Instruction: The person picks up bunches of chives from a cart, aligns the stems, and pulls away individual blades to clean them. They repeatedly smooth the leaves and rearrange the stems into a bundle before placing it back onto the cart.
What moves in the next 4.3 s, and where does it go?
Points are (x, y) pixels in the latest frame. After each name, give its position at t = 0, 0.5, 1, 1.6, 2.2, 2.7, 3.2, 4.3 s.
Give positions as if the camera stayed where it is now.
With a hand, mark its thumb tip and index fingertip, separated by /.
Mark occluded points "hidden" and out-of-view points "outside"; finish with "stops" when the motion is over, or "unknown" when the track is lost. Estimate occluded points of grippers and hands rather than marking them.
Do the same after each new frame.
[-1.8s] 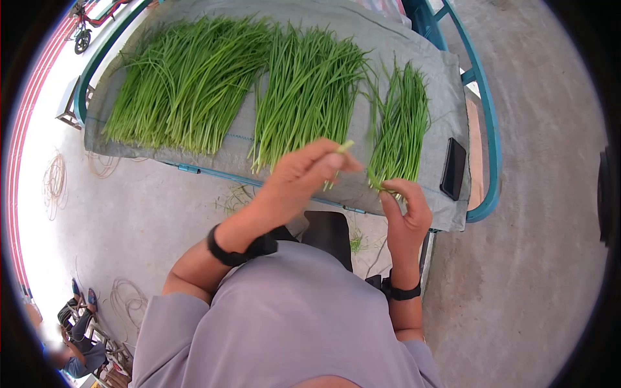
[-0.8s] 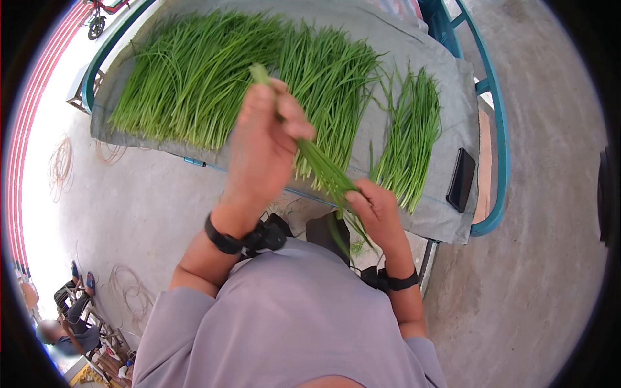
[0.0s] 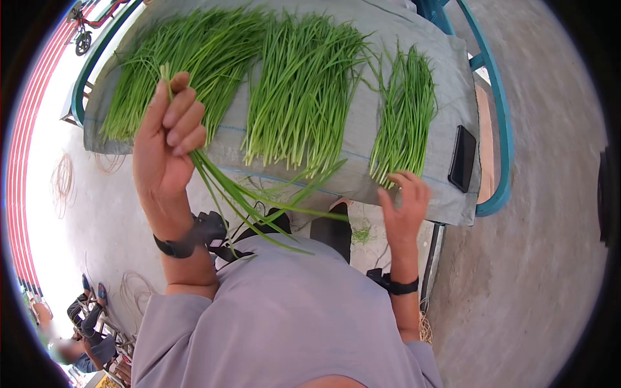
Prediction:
bunch of green chives: (212, 175) (291, 188) (348, 186) (322, 169) (346, 159) (384, 178) (384, 173) (404, 175)
left hand: (160, 86)/(181, 79) (332, 159)/(343, 155) (387, 176)/(390, 179) (332, 120)/(350, 136) (348, 85)/(370, 98) (354, 148)/(395, 200) (344, 148)/(391, 197) (350, 178)/(380, 200)
right hand: (386, 190)/(395, 178) (397, 181)/(400, 174) (398, 168)/(404, 149) (366, 187)/(362, 150) (339, 171)/(321, 175) (439, 130)/(430, 127) (445, 135)/(437, 133) (477, 153)/(470, 150)

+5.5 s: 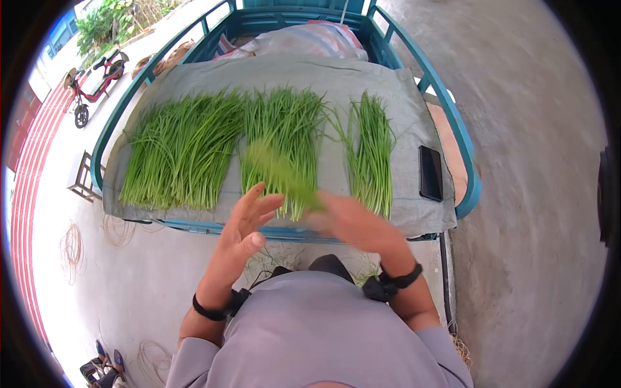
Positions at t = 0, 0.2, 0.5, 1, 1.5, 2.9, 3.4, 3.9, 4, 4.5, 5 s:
bunch of green chives: (289, 180) (289, 223) (278, 235) (281, 240) (336, 213) (293, 171) (256, 207) (309, 196) (338, 197) (374, 207) (355, 200)
left hand: (261, 236)/(264, 184) (245, 191)/(270, 197) (156, 195)/(170, 207) (215, 196)/(237, 218) (343, 184)/(354, 177) (194, 140)/(203, 130) (166, 167)/(170, 159) (282, 158)/(295, 157) (342, 174)/(352, 176) (392, 206)/(397, 196) (372, 175)/(380, 185)
right hand: (313, 212)/(316, 211) (299, 244)/(300, 239) (377, 252)/(377, 252) (397, 213)/(390, 208) (397, 200)/(399, 189) (393, 192)/(393, 209) (409, 204)/(410, 216) (397, 217)/(405, 220) (401, 217)/(409, 219) (404, 199)/(411, 204) (377, 211)/(364, 193)

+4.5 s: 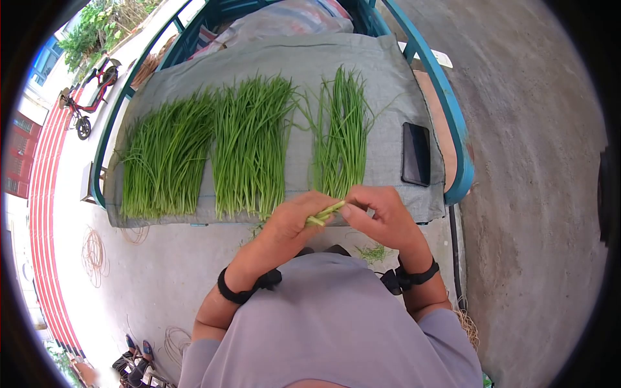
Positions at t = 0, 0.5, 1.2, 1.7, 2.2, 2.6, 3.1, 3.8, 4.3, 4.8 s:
bunch of green chives: (309, 221) (292, 211) (223, 219) (222, 240) (240, 242) (257, 224) (255, 218) (234, 216) (208, 202) (222, 212)
left hand: (330, 219)/(339, 205) (301, 188)/(317, 195) (137, 201)/(143, 190) (173, 201)/(190, 195) (217, 206)/(233, 202) (262, 200)/(275, 198) (268, 199)/(280, 191) (224, 190)/(237, 188) (174, 178)/(181, 173) (175, 182)/(176, 180)
right hand: (344, 211)/(355, 214) (322, 219)/(311, 199) (365, 226)/(369, 231) (362, 210)/(357, 196) (357, 210)/(356, 204) (346, 202)/(344, 195) (265, 189)/(267, 177) (246, 210)/(251, 195) (299, 222)/(309, 236) (346, 220)/(349, 235)

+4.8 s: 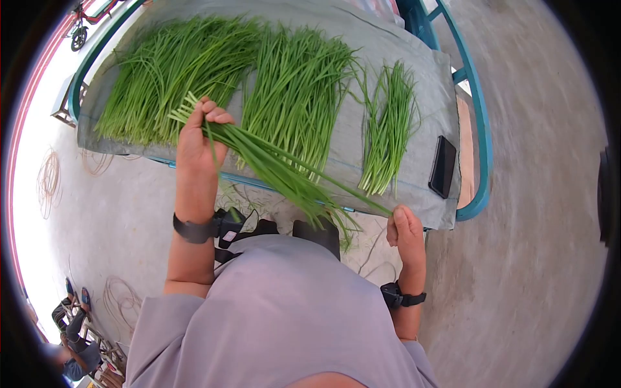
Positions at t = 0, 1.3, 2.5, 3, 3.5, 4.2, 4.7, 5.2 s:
bunch of green chives: (262, 160) (356, 191) (333, 173) (351, 196) (420, 198) (321, 107) (329, 110) hidden
left hand: (198, 101)/(203, 98) (377, 190)/(387, 173) (306, 110)/(320, 112) (319, 141)/(342, 142) (356, 246)/(360, 236) (325, 147)/(320, 136) (314, 176)/(314, 151) (390, 208)/(410, 189)
right hand: (398, 209)/(393, 226) (401, 182)/(404, 170) (435, 226)/(451, 198) (349, 221)/(352, 208) (397, 204)/(394, 201) (386, 199)/(394, 176) (388, 188)/(399, 185) (412, 198)/(400, 189)

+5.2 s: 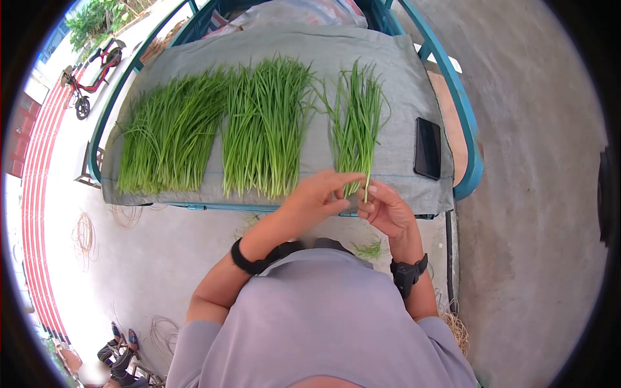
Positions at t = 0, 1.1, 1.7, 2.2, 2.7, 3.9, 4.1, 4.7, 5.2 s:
bunch of green chives: (369, 155) (247, 220) (298, 206) (355, 148) (358, 138) (218, 192) (210, 201) (230, 201) (232, 199)
left hand: (344, 202)/(359, 179) (192, 170)/(211, 163) (298, 165)/(314, 166) (360, 152)/(364, 138) (361, 141)/(366, 136) (101, 177)/(105, 166) (121, 172)/(123, 161) (166, 162)/(177, 154) (198, 161)/(218, 156)
right hand: (373, 188)/(360, 182) (365, 196)/(365, 183) (357, 171)/(356, 162) (375, 151)/(374, 142) (372, 148)/(375, 127) (362, 144)/(358, 142) (367, 143)/(365, 129) (246, 202)/(246, 194) (254, 177)/(257, 162)

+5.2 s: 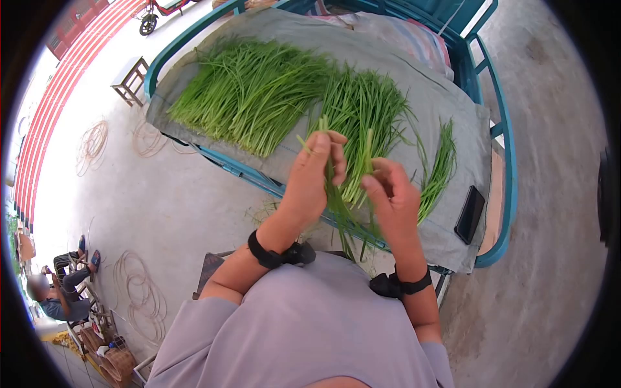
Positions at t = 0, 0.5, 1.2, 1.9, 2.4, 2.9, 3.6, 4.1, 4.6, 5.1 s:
bunch of green chives: (335, 189) (344, 192) (219, 193) (343, 207) (363, 208) (327, 167) (303, 189) (325, 190) (372, 213) (370, 206)
left hand: (320, 136)/(342, 143) (335, 144)/(359, 153) (148, 127)/(156, 125) (376, 185)/(387, 189) (381, 187)/(385, 201) (306, 118)/(319, 123) (282, 111)/(295, 119) (331, 146)/(340, 158) (401, 203)/(407, 212) (398, 190)/(403, 195)
right hand: (366, 180)/(372, 167) (346, 178)/(353, 169) (405, 223)/(408, 215) (385, 203)/(391, 192) (392, 190)/(391, 183) (407, 233)/(400, 246) (414, 240)/(425, 227) (412, 228)/(419, 218) (405, 224)/(413, 220) (397, 233)/(397, 224)

